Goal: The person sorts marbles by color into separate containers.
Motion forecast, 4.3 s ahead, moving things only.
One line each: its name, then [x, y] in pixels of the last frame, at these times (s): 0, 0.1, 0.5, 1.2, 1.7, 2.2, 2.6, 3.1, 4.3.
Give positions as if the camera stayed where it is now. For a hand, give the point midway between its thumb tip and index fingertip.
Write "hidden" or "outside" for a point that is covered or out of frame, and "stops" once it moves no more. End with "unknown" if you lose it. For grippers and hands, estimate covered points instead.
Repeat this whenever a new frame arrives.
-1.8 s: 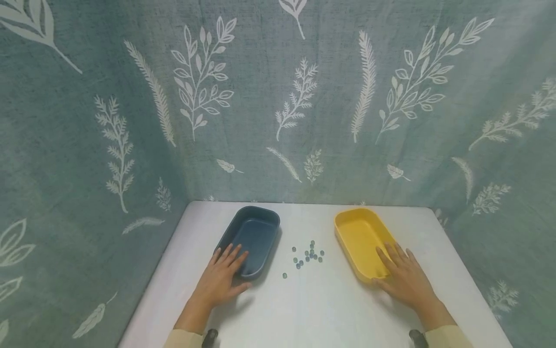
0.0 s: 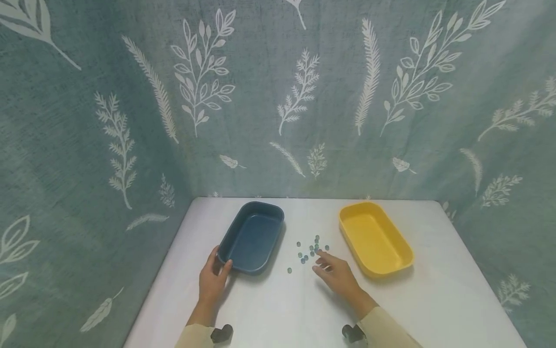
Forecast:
green glass marble: [289, 271] [289, 271] [289, 271] [289, 271] [289, 270] [291, 266] [290, 256] [281, 243] [244, 254]
right hand: [307, 259] [301, 260] [288, 261] [282, 265] [281, 267] [284, 264] [283, 256] [276, 244] [265, 239]

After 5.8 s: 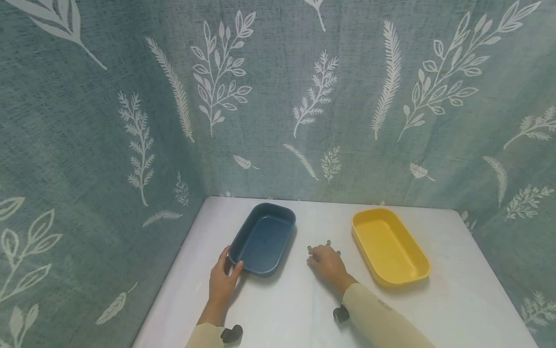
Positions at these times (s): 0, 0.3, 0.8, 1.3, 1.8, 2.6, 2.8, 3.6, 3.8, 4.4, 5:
green glass marble: [310, 257] [310, 257] [310, 257] [308, 254] [296, 252] [285, 253] [283, 254] [277, 259] hidden hidden hidden
right hand: [302, 255] [301, 257] [302, 257] [300, 253] [288, 251] [277, 251] [274, 253] [269, 258] [269, 258] [277, 254] [299, 249]

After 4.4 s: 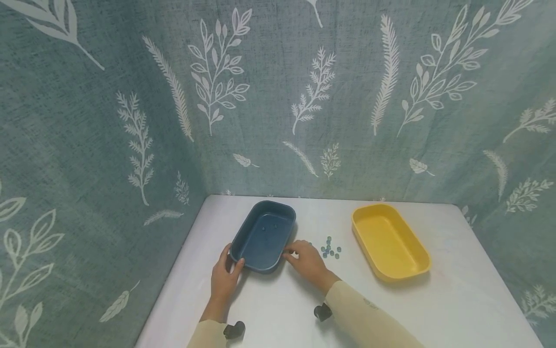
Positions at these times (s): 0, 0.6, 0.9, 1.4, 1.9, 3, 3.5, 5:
green glass marble: [310, 244] [310, 244] [310, 244] [310, 245] [309, 245] [301, 247] [288, 248] hidden
right hand: [277, 251] [299, 245] [302, 245] [302, 244] [302, 247] [293, 244] [278, 248] [272, 254]

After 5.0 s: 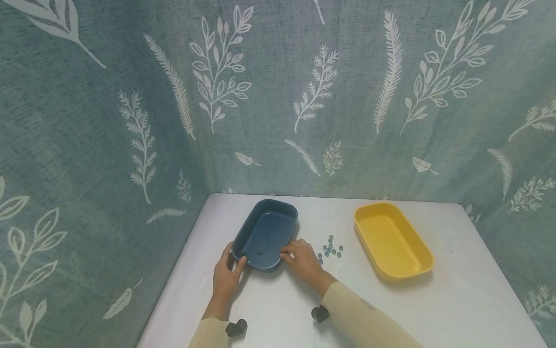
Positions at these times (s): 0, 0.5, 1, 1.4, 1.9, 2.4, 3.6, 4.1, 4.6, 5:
green glass marble: [331, 241] [331, 241] [331, 241] [331, 241] [331, 241] [331, 237] [325, 240] [313, 244] [298, 248] [287, 251]
right hand: [274, 253] [297, 248] [317, 243] [323, 235] [324, 234] [323, 235] [317, 239] [304, 243] [290, 246] [278, 251]

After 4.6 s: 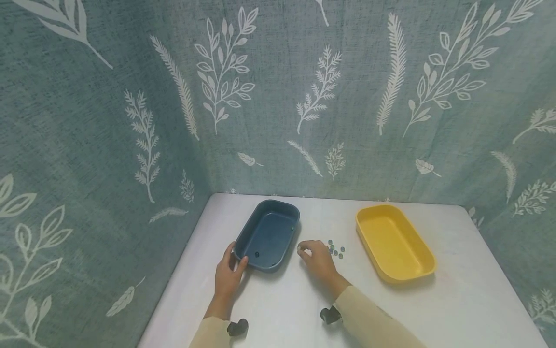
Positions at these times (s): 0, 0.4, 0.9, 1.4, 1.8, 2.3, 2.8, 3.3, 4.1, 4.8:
green glass marble: [300, 248] [289, 251] [282, 256] [278, 258] hidden hidden hidden hidden hidden hidden
right hand: [291, 246] [280, 251] [273, 256] [271, 258] [274, 256] [303, 249] [326, 251] [332, 252] [332, 252] [326, 251]

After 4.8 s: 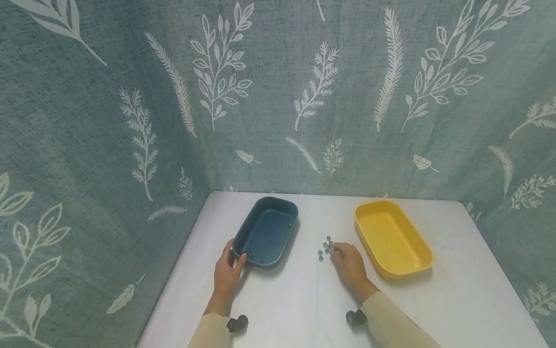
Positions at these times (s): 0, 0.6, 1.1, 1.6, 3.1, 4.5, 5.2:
green glass marble: [332, 249] [316, 249] [301, 247] [285, 248] [276, 247] hidden hidden
right hand: [324, 247] [308, 247] [292, 246] [276, 248] [273, 252] [321, 239] [321, 239]

